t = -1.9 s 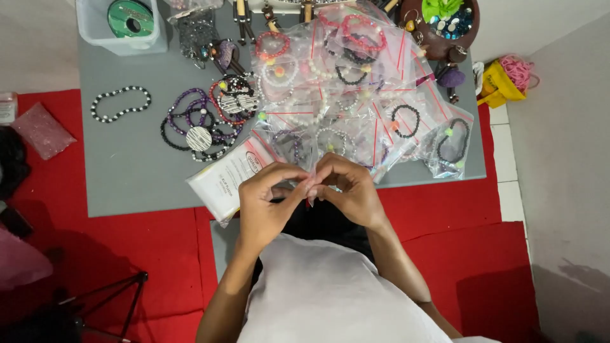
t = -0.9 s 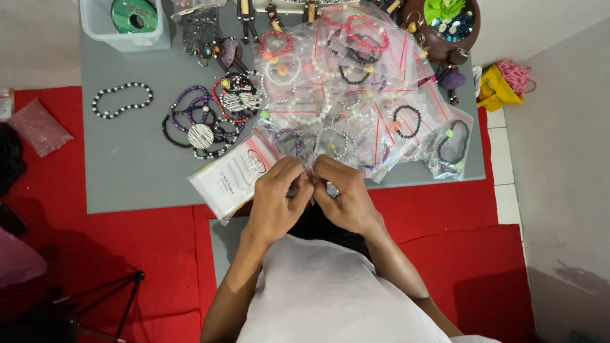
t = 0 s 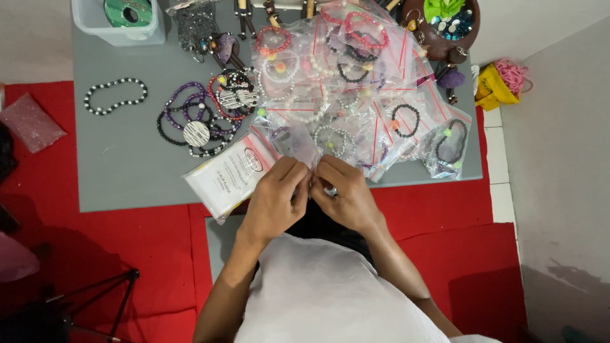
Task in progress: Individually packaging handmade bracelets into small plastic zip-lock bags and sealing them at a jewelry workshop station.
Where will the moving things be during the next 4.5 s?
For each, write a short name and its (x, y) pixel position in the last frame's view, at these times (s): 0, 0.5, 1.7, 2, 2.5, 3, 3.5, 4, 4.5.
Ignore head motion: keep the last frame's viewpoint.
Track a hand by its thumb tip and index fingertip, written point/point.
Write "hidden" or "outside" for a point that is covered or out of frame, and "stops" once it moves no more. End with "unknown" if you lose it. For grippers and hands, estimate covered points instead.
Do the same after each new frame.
small clear zip-lock bag with red stripe: (304, 152) (290, 153) (241, 174) (177, 181) (154, 183) (204, 157) (247, 150) (263, 153) (273, 143)
black bead bracelet with white striped disc: (190, 131) (190, 131) (190, 131) (190, 131) (205, 119) (287, 88) (282, 127) (276, 131) (298, 105)
left hand: (303, 172)/(305, 182) (294, 163)/(291, 175) (227, 171)/(229, 166) (169, 179)/(171, 167) (145, 186)/(148, 172) (203, 164)/(203, 156) (238, 149)/(240, 132) (249, 154)/(246, 125) (249, 152)/(274, 122)
right hand: (312, 177)/(314, 181) (317, 160)/(309, 164) (291, 125)/(286, 118) (209, 136)/(194, 119) (211, 124)/(197, 104) (277, 76)/(282, 61) (278, 114)/(280, 96) (275, 124)/(277, 105) (320, 103)/(275, 78)

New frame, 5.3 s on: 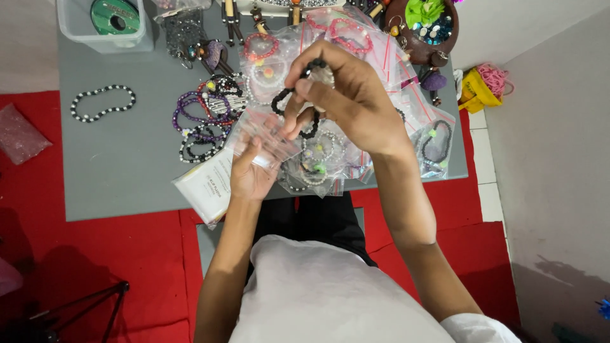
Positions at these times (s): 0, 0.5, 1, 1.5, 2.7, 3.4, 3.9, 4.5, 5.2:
small clear zip-lock bag with red stripe: (263, 139) (268, 142) (262, 144) (252, 140) (288, 157) (290, 153) (293, 155) stops
black bead bracelet with white striped disc: (305, 95) (311, 100) (303, 105) (335, 93) (337, 136) (337, 134) (352, 117) (320, 129) (328, 142)
left hand: (260, 139)/(278, 115) (265, 141)/(282, 128) (241, 149)/(269, 127) (259, 138)/(252, 144) (326, 170)/(289, 115) (309, 151)/(295, 138) (305, 153)/(295, 139) stops
right hand: (297, 87)/(290, 82) (308, 86)/(300, 84) (301, 89)/(298, 89) (327, 94)/(326, 94) (309, 149)/(300, 143) (317, 133)/(321, 135) (378, 81)/(356, 111) (340, 93)/(321, 108) (344, 115)/(319, 121)

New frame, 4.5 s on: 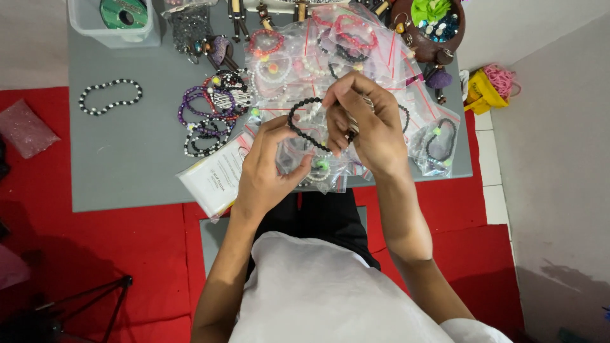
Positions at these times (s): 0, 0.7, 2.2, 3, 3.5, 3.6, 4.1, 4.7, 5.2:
small clear zip-lock bag with red stripe: (294, 154) (295, 154) (298, 157) (282, 154) (282, 163) (284, 163) (289, 179) (286, 183) (276, 178)
black bead bracelet with white striped disc: (322, 122) (330, 135) (323, 117) (316, 114) (296, 140) (298, 142) (302, 153) (306, 156) (306, 145)
left hand: (310, 150)/(295, 137) (309, 152)/(296, 137) (310, 161)/(311, 138) (308, 137)/(311, 134) (297, 150)/(308, 155) (299, 153)/(308, 162) (303, 154)/(312, 164) (298, 153)/(303, 165) (299, 162)/(292, 138)
right hand: (342, 86)/(323, 102) (347, 110)/(321, 115) (309, 97)/(312, 89) (338, 116)/(342, 90) (311, 151)/(303, 121) (312, 153)/(299, 121) (314, 144)/(314, 130) (303, 155)/(302, 140) (315, 135)/(316, 127)

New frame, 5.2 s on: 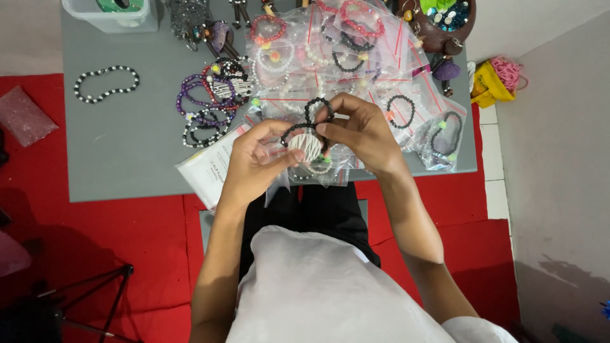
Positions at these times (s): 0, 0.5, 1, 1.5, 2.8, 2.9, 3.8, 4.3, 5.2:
small clear zip-lock bag with red stripe: (276, 170) (273, 158) (270, 144) (285, 147) (302, 136) (303, 136) (308, 143) (304, 140) (296, 144)
black bead bracelet with white striped disc: (308, 136) (303, 137) (324, 123) (305, 144) (306, 140) (306, 140) (304, 142) (298, 139) (291, 143)
left hand: (301, 154)/(293, 129) (302, 146)/(292, 130) (281, 151)/(269, 111) (285, 153)/(287, 115) (291, 144)/(307, 130) (303, 148)/(309, 133) (289, 146)/(268, 120) (292, 139)/(274, 121) (278, 128)/(261, 124)
right hand: (318, 126)/(319, 118) (320, 131)/(308, 126) (336, 121)/(335, 113) (311, 145)/(308, 132) (299, 141)/(303, 128) (297, 140)/(305, 128) (318, 132)/(319, 116) (309, 125)/(324, 119) (311, 149)/(310, 135)

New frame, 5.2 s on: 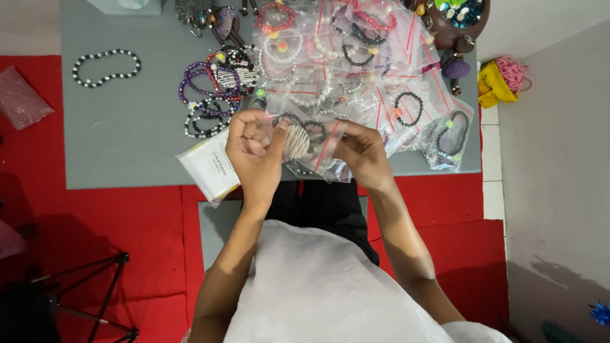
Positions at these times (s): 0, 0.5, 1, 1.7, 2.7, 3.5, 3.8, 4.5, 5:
small clear zip-lock bag with red stripe: (303, 139) (312, 128) (306, 131) (310, 127) (290, 131) (301, 129) (302, 134) (316, 138) (328, 138)
black bead bracelet with white striped disc: (298, 137) (307, 126) (300, 129) (305, 122) (303, 149) (308, 145) (304, 151) (308, 153) (303, 131)
left hand: (285, 121)/(268, 116) (303, 132)/(298, 130) (316, 140)/(296, 133) (323, 151)/(293, 122) (297, 134)/(298, 105) (307, 152)/(289, 126) (302, 156)/(283, 126) (302, 145)/(284, 134) (295, 141)/(304, 128)
right hand: (319, 144)/(318, 130) (321, 134)/(339, 134) (326, 136)/(336, 137) (320, 138)/(329, 132) (332, 154)/(333, 133) (319, 151)/(324, 147) (314, 157)/(322, 154) (314, 158)/(336, 144) (338, 138)/(340, 127)

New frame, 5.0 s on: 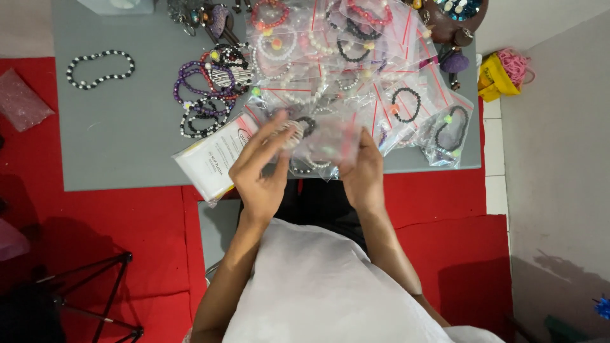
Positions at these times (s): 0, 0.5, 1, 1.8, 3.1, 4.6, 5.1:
small clear zip-lock bag with red stripe: (321, 138) (320, 146) (317, 149) (319, 146) (311, 148) (306, 146) (301, 149)
black bead bracelet with white striped disc: (296, 131) (303, 149) (302, 151) (305, 149) (296, 149) (302, 148) (296, 151)
left hand: (288, 142)/(296, 129) (264, 143)/(288, 137) (300, 155)/(288, 137) (304, 155)/(286, 134) (293, 161)/(272, 136) (297, 145)/(284, 150) (289, 148)/(279, 130)
right hand: (332, 139)/(334, 127) (338, 145)/(336, 133) (318, 153)/(324, 140) (313, 150)/(321, 134) (325, 149)/(318, 139) (328, 153)/(327, 144) (332, 140)/(327, 138)

